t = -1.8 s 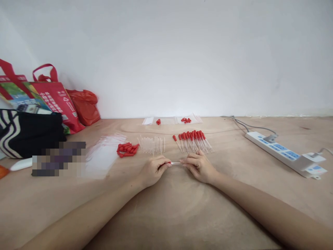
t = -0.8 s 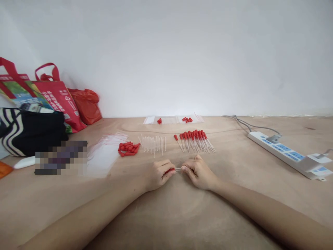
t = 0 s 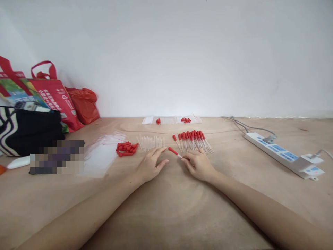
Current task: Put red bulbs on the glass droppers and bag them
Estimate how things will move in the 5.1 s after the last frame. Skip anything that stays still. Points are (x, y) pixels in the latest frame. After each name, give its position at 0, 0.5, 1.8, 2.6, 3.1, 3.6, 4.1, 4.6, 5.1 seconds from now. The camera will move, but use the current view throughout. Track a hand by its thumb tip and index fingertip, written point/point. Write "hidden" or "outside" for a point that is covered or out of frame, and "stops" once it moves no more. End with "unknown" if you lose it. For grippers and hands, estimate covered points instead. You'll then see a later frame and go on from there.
red rubber bulb: (173, 151) (177, 136) stops
glass dropper tube: (181, 158) (181, 143) hidden hidden hidden hidden hidden hidden hidden
red rubber bulb: hidden hidden (134, 145) (163, 160) (164, 157) (168, 159) (168, 159) (167, 165) (169, 167)
glass dropper tube: hidden hidden (165, 144) (180, 158) (181, 155) (176, 158) (176, 159) (176, 164) (177, 166)
left hand: (168, 161)/(169, 151) (169, 166)/(171, 159) (136, 144)/(133, 143) (161, 162)/(162, 161) (164, 158)/(167, 155) (168, 160)/(172, 162) (168, 160)/(171, 162) (170, 166)/(171, 169) (171, 168)/(171, 171)
right hand: (184, 160)/(183, 162) (180, 142)/(181, 141) (167, 148)/(167, 151) (180, 158)/(183, 157) (185, 157)/(182, 157) (180, 162)/(177, 161) (180, 162)/(176, 163) (181, 163)/(177, 165) (180, 166)/(179, 169)

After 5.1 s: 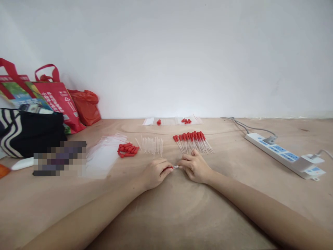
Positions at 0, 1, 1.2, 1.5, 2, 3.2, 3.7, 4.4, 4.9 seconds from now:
red rubber bulb: (170, 168) (164, 161) (164, 163) (164, 162) (180, 137) hidden hidden hidden hidden
glass dropper tube: (178, 167) (176, 161) (176, 163) (175, 163) (183, 146) hidden hidden hidden hidden
red rubber bulb: hidden hidden hidden hidden hidden hidden (141, 151) (152, 147) (148, 147)
glass dropper tube: hidden hidden hidden hidden hidden hidden (171, 148) (184, 154) (184, 153)
bunch of glass dropper tubes: (150, 145) (150, 145) (150, 145) (150, 145) (150, 145) (150, 143) (161, 144) (165, 146) (165, 146)
left hand: (173, 169)/(173, 172) (169, 164)/(169, 163) (169, 164)/(169, 164) (168, 163)/(169, 163) (164, 161)/(162, 163) (157, 142)/(152, 138) (169, 146)/(164, 141) (152, 148)/(154, 147) (152, 149)/(152, 148)
right hand: (181, 167)/(180, 169) (180, 163)/(179, 165) (180, 164)/(180, 169) (178, 164)/(179, 170) (185, 145)/(184, 146) (163, 146)/(166, 148) (172, 147)/(173, 149) (187, 160)/(185, 156) (189, 159)/(184, 155)

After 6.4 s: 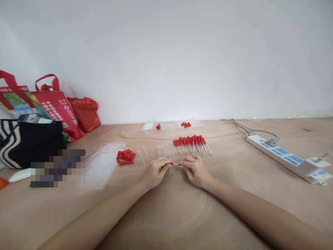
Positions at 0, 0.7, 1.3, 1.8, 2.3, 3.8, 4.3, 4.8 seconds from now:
red rubber bulb: (170, 164) (171, 171) (188, 140) (181, 140) hidden hidden hidden hidden
glass dropper tube: (177, 165) (179, 170) (192, 147) (184, 148) hidden hidden hidden hidden
pile of red rubber bulbs: (125, 157) (125, 157) (125, 157) (127, 156) (139, 154) (146, 152) stops
glass dropper tube: hidden hidden hidden hidden (170, 155) (182, 156) (181, 159) (177, 160)
left hand: (171, 165)/(174, 166) (174, 172)/(176, 174) (145, 146)/(145, 147) (123, 163)/(129, 149) (135, 162)/(142, 151) (169, 157)/(170, 154) (171, 160)/(169, 158) (171, 162)/(174, 162)
right hand: (182, 166)/(177, 168) (181, 169)/(179, 173) (192, 147)/(189, 145) (182, 146)/(184, 145) (174, 162)/(174, 159) (189, 159)/(185, 159) (186, 162)/(182, 161) (186, 162)/(178, 161)

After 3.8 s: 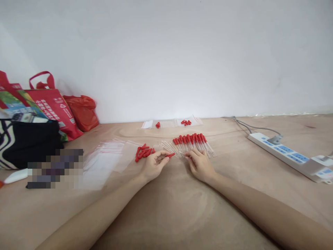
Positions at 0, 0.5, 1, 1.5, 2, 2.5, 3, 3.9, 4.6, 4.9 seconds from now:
red rubber bulb: (170, 156) (170, 158) (169, 161) (169, 166) (170, 164) (182, 138) hidden hidden hidden hidden
glass dropper tube: (182, 156) (181, 158) (178, 160) (178, 164) (177, 164) (185, 146) hidden hidden hidden hidden
red rubber bulb: hidden hidden hidden hidden hidden hidden (160, 150) (160, 149) (170, 161) (171, 164)
glass dropper tube: hidden hidden hidden hidden hidden hidden hidden (174, 146) (179, 161) (179, 164)
left hand: (169, 157)/(170, 154) (171, 159)/(169, 158) (171, 161)/(174, 161) (173, 166)/(175, 168) (172, 165)/(176, 164) (167, 161)/(165, 160) (157, 153)/(154, 151) (159, 152)/(162, 146) (172, 164)/(174, 163) (173, 165)/(175, 166)
right hand: (190, 158)/(186, 158) (186, 161)/(182, 161) (187, 161)/(178, 160) (187, 165)/(181, 166) (181, 166)/(179, 169) (186, 143)/(185, 141) (178, 145)/(180, 146) (177, 144)/(178, 146) (186, 164)/(184, 165) (186, 164)/(184, 167)

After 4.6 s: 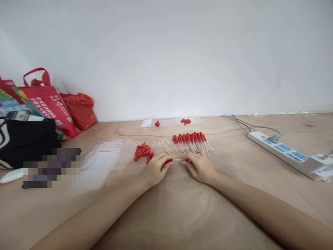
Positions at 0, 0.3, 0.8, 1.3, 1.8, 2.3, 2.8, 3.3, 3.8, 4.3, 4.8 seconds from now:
red rubber bulb: (169, 160) (170, 163) (170, 166) (169, 168) (170, 165) (181, 140) hidden hidden hidden hidden hidden
glass dropper tube: (178, 160) (179, 163) (178, 164) (179, 166) (178, 165) (185, 148) hidden hidden hidden hidden hidden
red rubber bulb: hidden hidden hidden hidden hidden hidden hidden hidden (149, 155) (165, 161) (167, 164)
glass dropper tube: hidden hidden hidden hidden hidden hidden hidden (171, 149) (187, 153) (179, 158) (176, 165)
left hand: (172, 163)/(173, 162) (172, 164)/(174, 165) (173, 166)/(174, 168) (174, 169)/(174, 170) (173, 167)/(174, 168) (163, 161)/(159, 155) (160, 161)/(153, 158) (151, 156)/(149, 151) (150, 153)/(152, 152) (165, 161)/(161, 161) (168, 164)/(171, 166)
right hand: (185, 163)/(184, 164) (185, 163)/(183, 166) (188, 163)/(184, 166) (184, 165)/(184, 169) (180, 166)/(181, 172) (186, 144)/(186, 144) (176, 144)/(178, 145) (174, 148)/(176, 148) (189, 154)/(188, 156) (192, 164)/(182, 159) (187, 166)/(178, 164)

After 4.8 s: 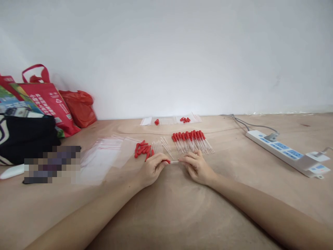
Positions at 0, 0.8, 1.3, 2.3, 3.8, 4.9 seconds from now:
left hand: (167, 161)/(170, 163) (170, 168)/(171, 170) (165, 163)/(167, 156) (147, 161)/(147, 157) (156, 163)/(155, 167) (169, 164)/(167, 167)
right hand: (185, 163)/(177, 161) (184, 167)/(179, 169) (182, 162)/(181, 164) (166, 151)/(169, 149) (191, 165)/(188, 164) (182, 167)/(181, 168)

